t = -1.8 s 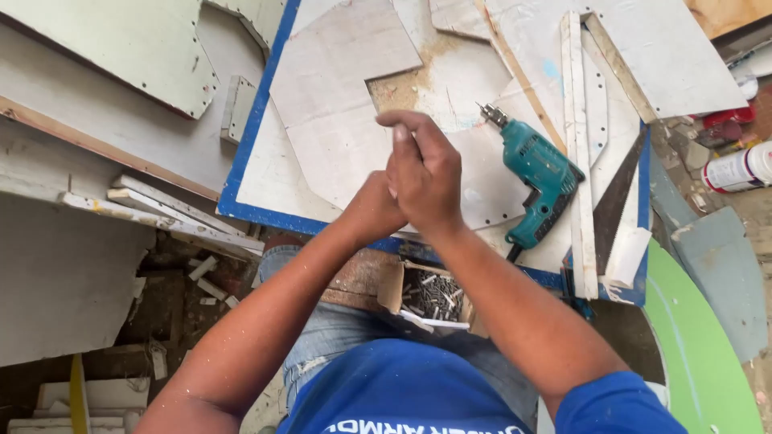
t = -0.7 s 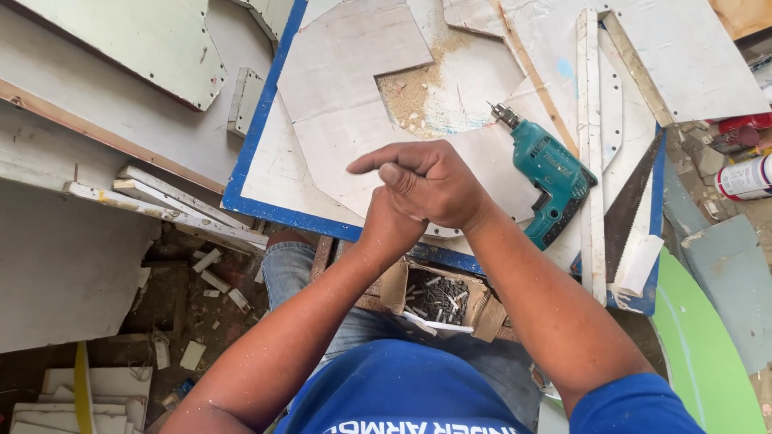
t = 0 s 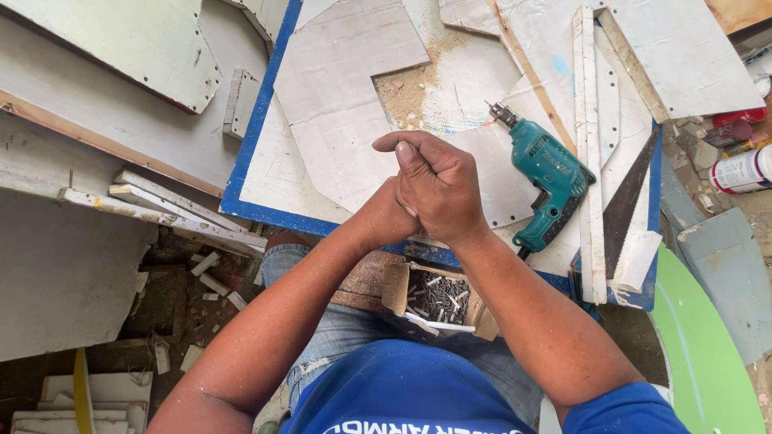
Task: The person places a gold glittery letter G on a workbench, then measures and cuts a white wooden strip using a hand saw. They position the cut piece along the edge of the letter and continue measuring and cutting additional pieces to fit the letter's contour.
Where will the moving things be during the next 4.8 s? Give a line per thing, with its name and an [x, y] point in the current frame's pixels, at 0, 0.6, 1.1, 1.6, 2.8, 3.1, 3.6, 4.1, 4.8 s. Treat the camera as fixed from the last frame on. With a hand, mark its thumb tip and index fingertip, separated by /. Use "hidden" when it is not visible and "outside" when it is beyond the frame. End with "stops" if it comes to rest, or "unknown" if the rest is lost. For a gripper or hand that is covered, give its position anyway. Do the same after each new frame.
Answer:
gold glitter letter G with white back: [380, 129] [380, 129] [380, 129] [380, 129] [380, 129] [380, 129] [380, 129] [380, 129] [447, 159]
green-handled screwdriver: hidden [426, 188] hidden hidden [529, 255] [545, 370] [540, 336] [527, 322] [532, 332]
left hand: [428, 184]/[424, 186] [429, 193]/[426, 195] [433, 214]/[432, 216] [431, 216]/[430, 219] [427, 241]/[436, 222] [369, 220]/[369, 211] [395, 223]/[385, 219] [339, 234]/[323, 225] [367, 218]/[365, 213]
right hand: [405, 147]/[378, 144] [389, 210]/[357, 184] [384, 185]/[356, 182] [389, 172]/[361, 168] [568, 259]/[547, 222] [562, 396]/[549, 378] [537, 350]/[543, 341] [542, 322]/[542, 314] [561, 193]/[568, 208]

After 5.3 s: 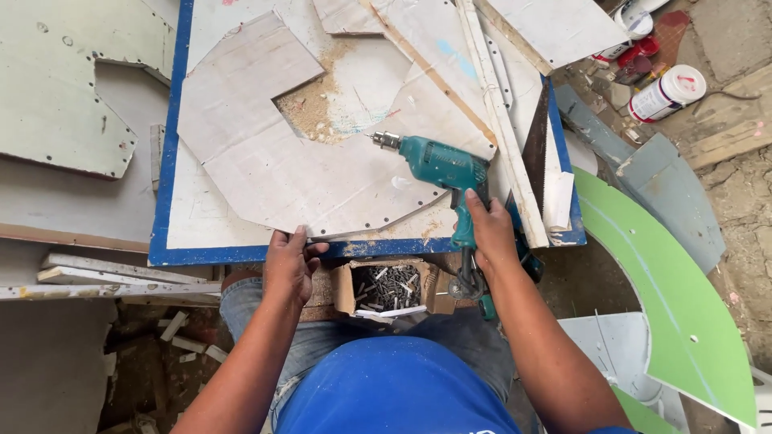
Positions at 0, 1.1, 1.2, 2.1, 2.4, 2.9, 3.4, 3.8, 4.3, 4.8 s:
teal electric drill: [452, 171] [451, 179] [451, 179] [447, 177] [447, 178] [477, 183] [440, 287] [380, 283] [355, 290] [303, 336]
long white wooden strip: [497, 111] [503, 116] [497, 104] [648, 172] [668, 182] [667, 173] [646, 284] [439, 234] [507, 170] [386, 221]
left hand: [301, 230]/[300, 226] [302, 232]/[300, 231] [299, 233]/[298, 233] [437, 209]/[473, 163] [439, 199]/[493, 168] [480, 204]/[505, 138] [445, 301]/[444, 239] [374, 294]/[379, 231] [354, 309]/[352, 244] [307, 358]/[268, 300]
right hand: [478, 194]/[482, 204] [514, 198]/[542, 178] [509, 208]/[534, 186] [569, 276]/[582, 265] [539, 284]/[556, 272] [540, 266]/[579, 257] [537, 363]/[546, 369] [499, 378]/[504, 356] [510, 349]/[521, 337] [483, 345]/[498, 326]

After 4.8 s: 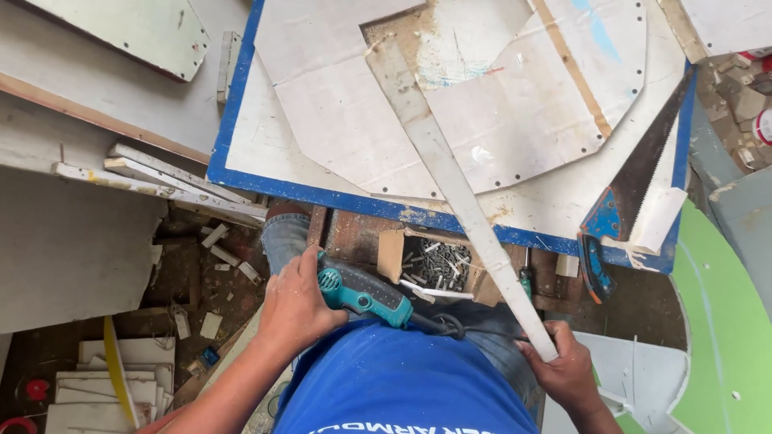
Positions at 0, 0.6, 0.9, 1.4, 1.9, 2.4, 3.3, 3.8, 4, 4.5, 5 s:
gold glitter letter G with white back: [446, 106] [446, 106] [446, 106] [427, 108] [440, 85] outside outside outside outside [429, 19] [462, 76]
teal electric drill: [344, 289] [372, 295] [369, 289] [358, 302] stops
long white wooden strip: [456, 193] [594, 165] [564, 171] [687, 194] [639, 201] [665, 247] stops
left hand: [344, 313]/[317, 245] [371, 320]/[349, 255] [376, 314]/[347, 245] [333, 156]/[302, 159] [372, 137]/[359, 148] outside outside outside outside outside outside
right hand: [520, 346]/[541, 332] [547, 362]/[563, 353] [561, 342]/[575, 332] [569, 280]/[603, 262] [535, 262]/[570, 249] [631, 114]/[744, 60] unknown

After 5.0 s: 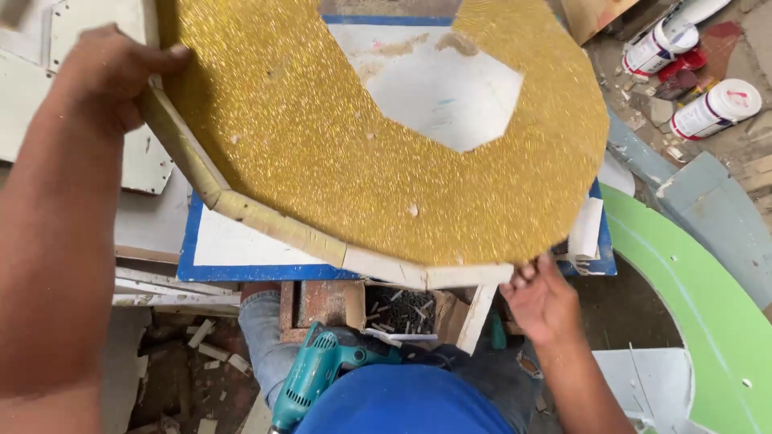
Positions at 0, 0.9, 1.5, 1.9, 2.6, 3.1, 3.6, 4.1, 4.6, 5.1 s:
gold glitter letter G with white back: [374, 145] [394, 215] [408, 136] [369, 127] [342, 174] [351, 173] stops
long white wooden strip: [478, 313] [478, 313] [478, 313] [526, 224] [566, 192] [402, 198] [281, 199] [309, 210] [328, 204] [338, 213]
hand saw with blue handle: [542, 213] [542, 213] [542, 213] [542, 213] [542, 213] [542, 213] [548, 208] [537, 129] stops
left hand: [191, 50]/[161, 41] [312, 158]/[298, 156] [382, 182]/[389, 189] [318, 154]/[328, 161] [338, 238]/[326, 207] [418, 221]/[414, 211] [289, 196]/[287, 195] [313, 202]/[309, 199] [279, 194]/[280, 183] [274, 199]/[267, 186]
right hand: [541, 252]/[539, 262] [547, 340]/[532, 352] [513, 257]/[533, 248] [491, 281]/[516, 262] [563, 303]/[559, 287] [481, 330]/[486, 292] [534, 282]/[546, 251] [498, 197]/[501, 179] [500, 266]/[511, 227] [509, 261]/[521, 232]

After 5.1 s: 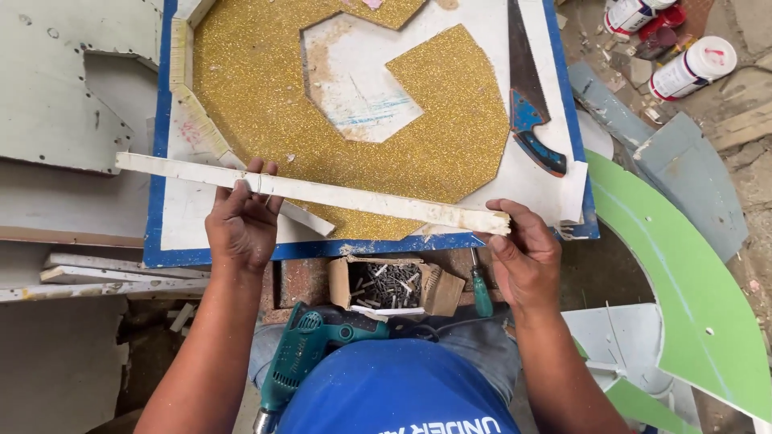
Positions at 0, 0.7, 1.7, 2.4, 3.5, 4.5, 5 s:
long white wooden strip: [314, 193] [354, 206] [298, 135] [405, 189] [474, 291] [485, 303] [482, 316]
left hand: [243, 180]/[234, 166] [318, 213]/[312, 187] [336, 108]/[308, 84] [349, 167]/[328, 139] [425, 274]/[402, 230] [336, 266]/[334, 266] [321, 273]/[319, 291]
right hand: [495, 236]/[507, 206] [540, 251]/[549, 256] [516, 261]/[520, 248] [461, 315]/[460, 271] [516, 334]/[523, 325] [524, 325]/[525, 299] [510, 337]/[508, 307]

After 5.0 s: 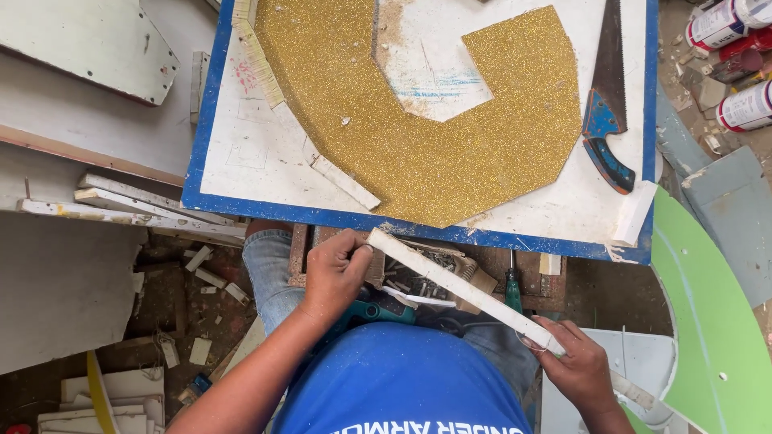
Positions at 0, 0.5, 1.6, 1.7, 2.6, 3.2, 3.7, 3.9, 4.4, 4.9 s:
gold glitter letter G with white back: [402, 123] [402, 123] [393, 132] [394, 130] [404, 124] [410, 116] [415, 96] [415, 95] [417, 94] [417, 104]
long white wooden strip: [519, 322] [538, 301] [552, 262] [556, 259] [554, 221] [592, 237] [566, 261] [550, 279] [578, 276] [582, 224]
left hand: [362, 247]/[358, 265] [349, 227]/[340, 214] [385, 227]/[389, 203] [386, 221]/[388, 203] [389, 220]/[387, 202] [402, 211]/[397, 188] [401, 193]/[397, 161] [391, 186]/[388, 165] [384, 184]/[388, 169] [385, 206]/[400, 171]
right hand: [534, 346]/[538, 316] [540, 341]/[554, 312] [577, 282]/[565, 250] [579, 278]/[567, 248] [557, 234]/[552, 206] [591, 247]/[589, 219] [565, 275]/[576, 242] [536, 292]/[548, 257] [571, 291]/[571, 258] [573, 234]/[563, 208]

